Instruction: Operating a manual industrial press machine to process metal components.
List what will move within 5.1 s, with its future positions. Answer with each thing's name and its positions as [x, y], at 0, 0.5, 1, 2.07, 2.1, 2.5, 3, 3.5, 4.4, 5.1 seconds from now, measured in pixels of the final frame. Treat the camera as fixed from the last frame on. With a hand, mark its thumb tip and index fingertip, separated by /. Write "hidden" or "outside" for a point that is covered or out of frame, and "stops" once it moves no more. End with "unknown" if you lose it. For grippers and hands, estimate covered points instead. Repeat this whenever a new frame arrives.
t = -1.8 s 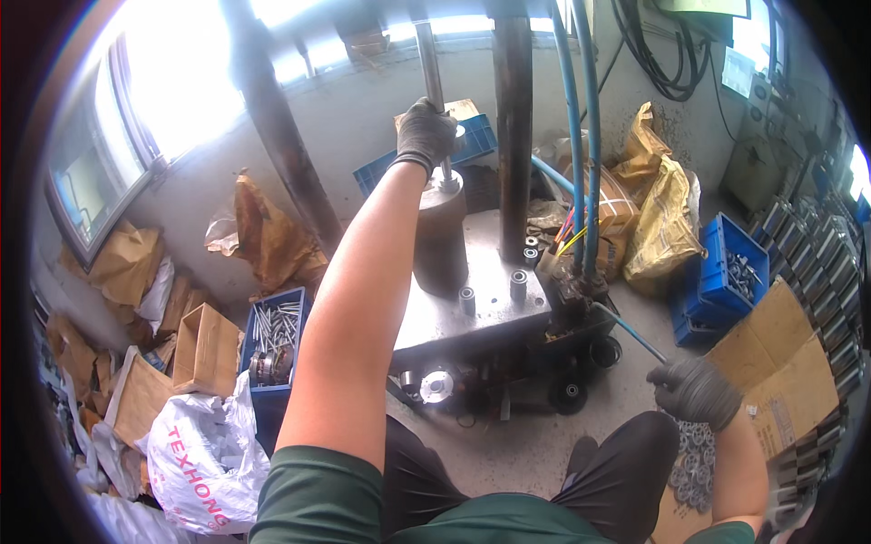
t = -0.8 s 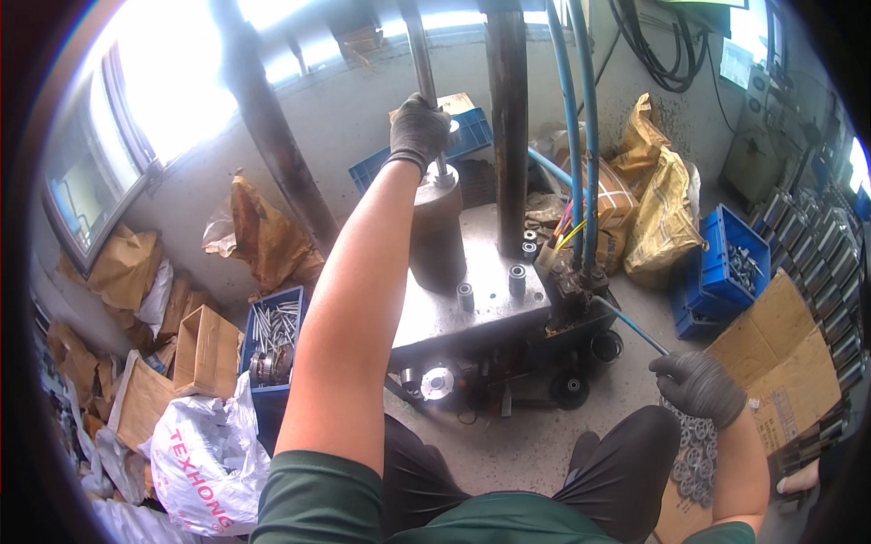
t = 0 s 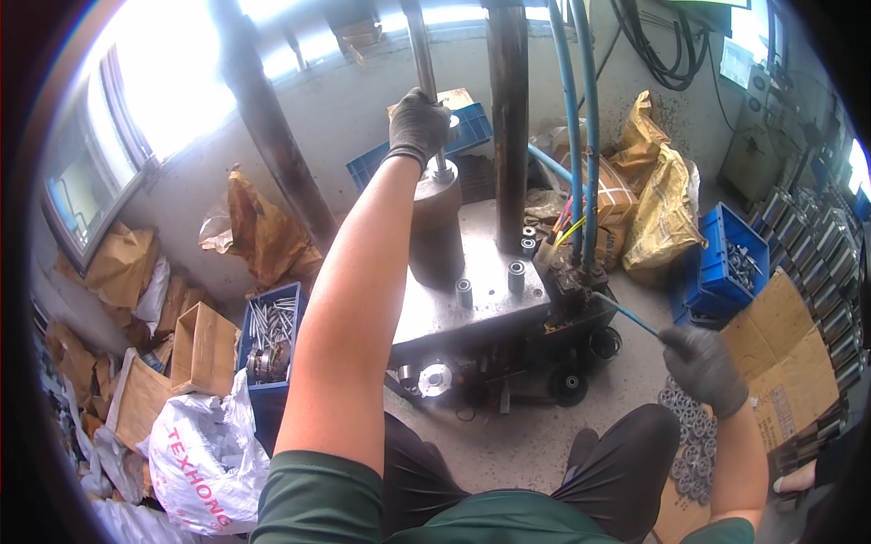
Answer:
blue press lever with chrome ball knob: [642, 324] [641, 247] [642, 274] [656, 316] stops
steel shaft with fitted gear and bearing: [437, 135] [438, 134] [424, 182] [515, 347] [517, 351] [538, 390] [766, 469] hidden hidden hidden
steel sleeve tube: [422, 57] [424, 57] [371, 185] [429, 299] stops
left hand: [450, 117]/[435, 107] [453, 120]/[435, 106] [451, 177]/[443, 166] [465, 344]/[482, 354] [474, 355]/[490, 365] [546, 369]/[550, 366] [599, 391]/[605, 382] [585, 413]/[594, 407] [575, 410]/[591, 395] [333, 422]/[333, 416]
right hand: [668, 354]/[662, 342] [652, 158]/[655, 157] [660, 201]/[668, 205] [519, 376]/[527, 358] [514, 381]/[521, 362] [561, 380]/[536, 372] [785, 485]/[764, 466] unknown

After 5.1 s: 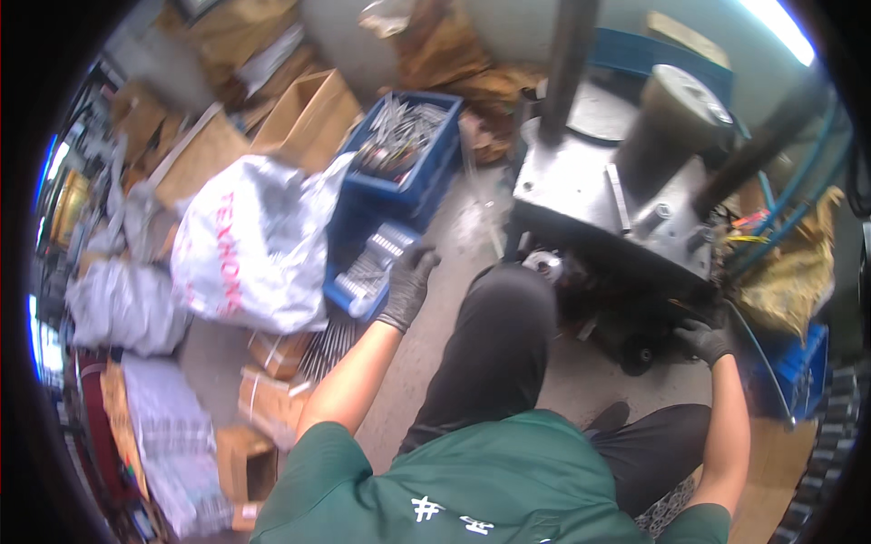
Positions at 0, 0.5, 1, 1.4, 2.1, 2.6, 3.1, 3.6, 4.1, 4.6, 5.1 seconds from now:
stepped steel shaft: hidden hidden hidden [367, 374] [346, 288] [669, 221] [664, 274] [667, 269] [674, 277] [677, 283] [687, 287]
small steel ring bearing: hidden hidden hidden hidden hidden hidden [691, 227] [694, 225] [715, 241] [692, 279] [688, 284]
left hand: [434, 255]/[433, 248] [415, 437]/[409, 431] [341, 357]/[331, 356] [371, 363]/[376, 365] [338, 283]/[341, 277] [678, 255]/[674, 252] [669, 296]/[666, 295] [668, 298]/[663, 297] [659, 310]/[677, 298] [656, 311]/[674, 308] [660, 315]/[674, 311]
right hand: [678, 337]/[676, 328] [675, 321]/[663, 314] [697, 352]/[687, 332] [697, 351]/[695, 355] [676, 334]/[674, 324] [696, 258]/[711, 233] [689, 231]/[696, 220] [690, 233]/[696, 224] [724, 250]/[720, 235] [718, 280]/[721, 255] [732, 281]/[738, 273]

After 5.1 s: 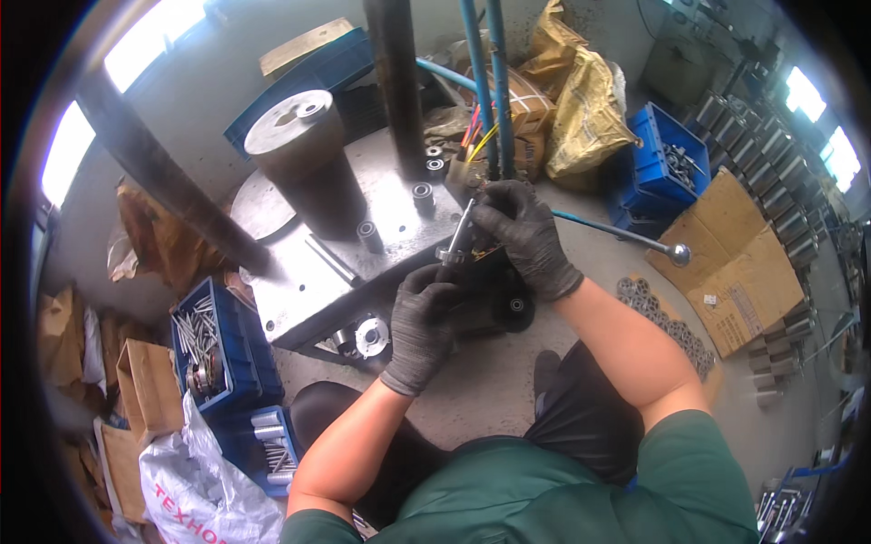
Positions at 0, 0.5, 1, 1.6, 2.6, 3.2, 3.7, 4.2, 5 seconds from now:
stepped steel shaft: [446, 264] [453, 267] [437, 257] hidden [615, 369] [597, 354] [606, 360] [618, 338] [589, 311]
small steel ring bearing: [450, 256] [456, 260] [434, 260] hidden hidden hidden hidden hidden [588, 307]
grey metal gear wheel with holes: hidden hidden hidden hidden [585, 358] [585, 358] [592, 363] [594, 360] [553, 362]
left hand: [455, 305]/[459, 292] [456, 305]/[462, 295] [437, 315]/[448, 299] [450, 343]/[455, 325] [437, 371]/[437, 359] [434, 374]/[435, 360] [440, 377]/[440, 364] [444, 375]/[444, 360] [464, 363]/[464, 346]
right hand: [480, 211]/[485, 194] [493, 203]/[495, 198] [451, 248]/[437, 248] [611, 296]/[615, 302] [631, 358]/[620, 364] [588, 343]/[591, 347] [599, 351]/[614, 355] [599, 348]/[601, 349] [586, 332]/[589, 325]

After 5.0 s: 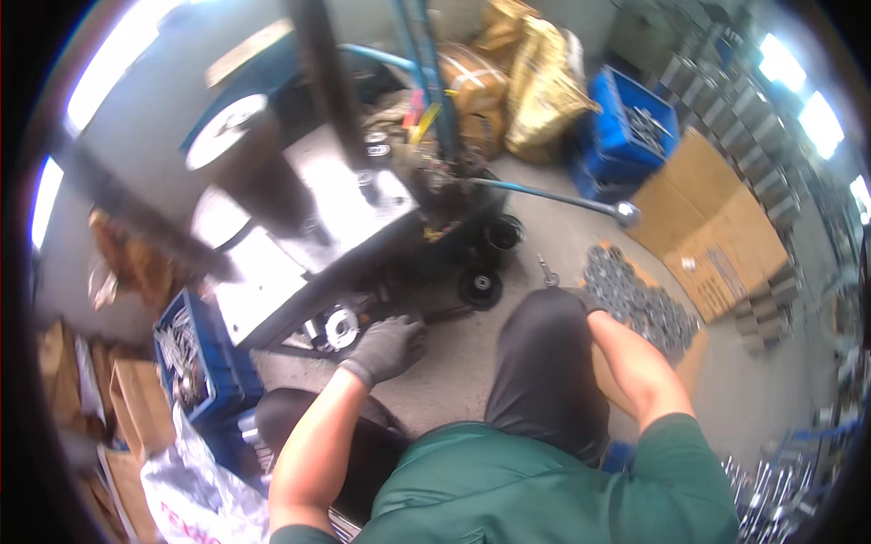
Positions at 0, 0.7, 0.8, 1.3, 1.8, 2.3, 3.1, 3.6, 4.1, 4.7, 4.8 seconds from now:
blue press lever with chrome ball knob: [555, 196] [555, 196] [555, 196] [555, 196] [555, 196] [555, 196] [555, 196] [523, 194] [529, 222] stops
steel sleeve tube: [287, 254] [287, 254] [287, 254] [280, 262] [247, 230] [124, 93] [190, 56] [191, 49] [201, 38] [203, 31] [205, 31]
stepped steel shaft: [553, 284] [355, 301] [355, 312] [346, 303] [304, 292] [166, 126] [216, 106] [206, 97] [214, 96] [217, 91] [219, 91]
small steel ring bearing: [551, 280] [339, 288] [340, 301] [317, 282] [289, 273] [149, 114] [206, 91] hidden hidden hidden hidden
grey metal gear wheel with holes: [518, 339] [409, 348] [410, 355] [385, 324] [342, 311] [189, 143] [233, 120] [222, 122] [229, 119] stops
left hand: [421, 350]/[420, 332] [387, 310]/[387, 310] [389, 318]/[390, 320] [360, 294]/[367, 296] [330, 288]/[329, 283] [181, 115]/[177, 114] [232, 93]/[224, 95] [212, 72]/[208, 83] [215, 68]/[218, 78] stops
right hand: [551, 306]/[555, 299] [469, 287]/[466, 272] [463, 286]/[462, 279] [450, 284]/[452, 278] [452, 297]/[443, 292] [448, 287]/[438, 285] [463, 307]/[451, 298] [562, 226]/[556, 206] [565, 304]/[573, 293] [573, 291]/[579, 286] [577, 289]/[581, 284]

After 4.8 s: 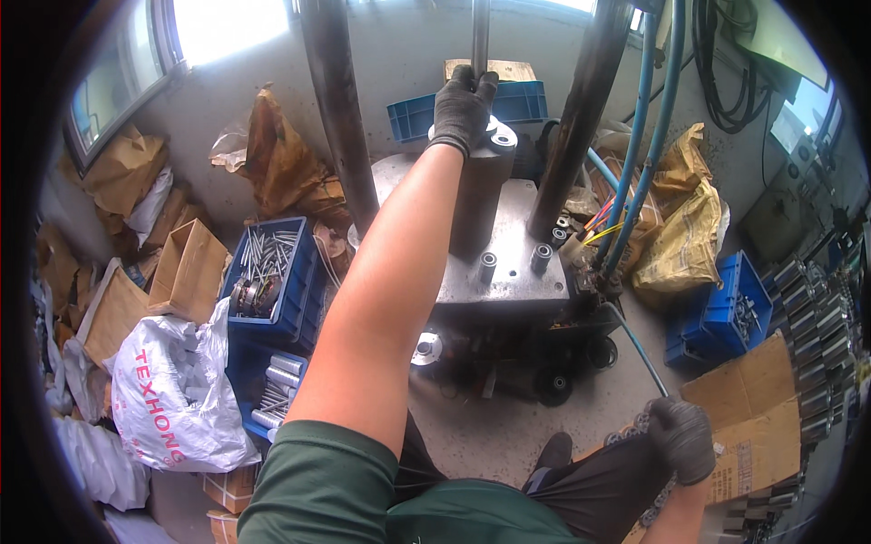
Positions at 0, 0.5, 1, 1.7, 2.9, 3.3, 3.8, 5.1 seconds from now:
blue press lever with chrome ball knob: [644, 356] [642, 353] [644, 356] [666, 305] [650, 356] stops
steel sleeve tube: [480, 33] [482, 36] [482, 38] [474, 39] [474, 52] [473, 52] [473, 54] [476, 45]
left hand: [492, 76]/[481, 84] [488, 75]/[479, 82] [488, 75]/[479, 83] [485, 79]/[477, 86] [460, 78]/[475, 80] [454, 80]/[467, 75] [466, 70]/[474, 79] [473, 71]/[480, 90]
right hand: [655, 420]/[659, 417] [654, 411]/[660, 414] [657, 411]/[661, 413] [719, 263]/[716, 260] [663, 409]/[658, 388] [660, 412]/[656, 397] [657, 415]/[656, 410] [663, 409]/[657, 393]

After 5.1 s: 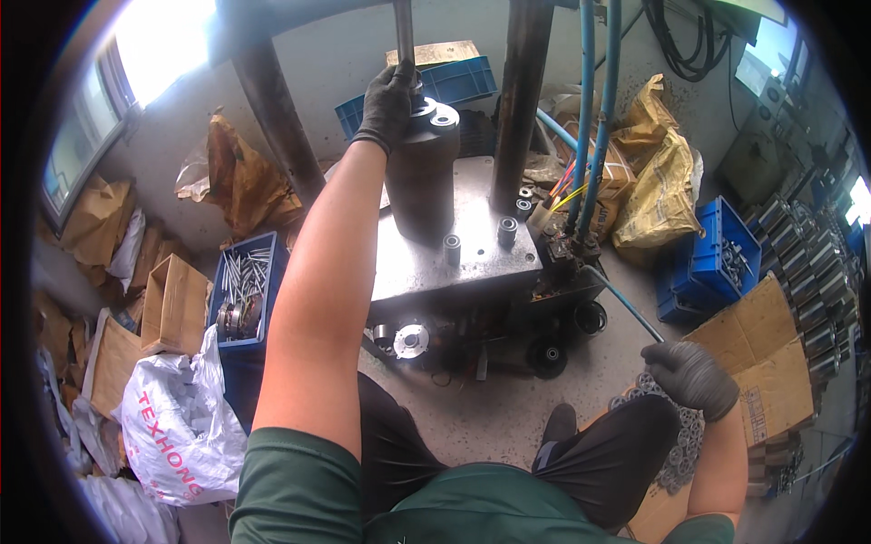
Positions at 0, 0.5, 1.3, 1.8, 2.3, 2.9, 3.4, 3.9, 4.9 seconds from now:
blue press lever with chrome ball knob: [637, 316] [650, 290] [646, 223] [647, 224] [632, 293] [657, 299] stops
left hand: [408, 57]/[420, 74] [409, 56]/[422, 75] [358, 71]/[382, 78] [407, 130]/[406, 123] [452, 254]/[454, 243] [466, 260]/[461, 252] [498, 296]/[499, 275] [403, 114]/[397, 99] [426, 98]/[413, 87]
right hand: [657, 370]/[649, 354] [696, 280]/[692, 263] [676, 122]/[678, 118] [672, 124]/[683, 134] [670, 317]/[665, 303] [527, 322]/[525, 306] [501, 319]/[501, 298] [529, 306]/[530, 292] [517, 289]/[517, 277]

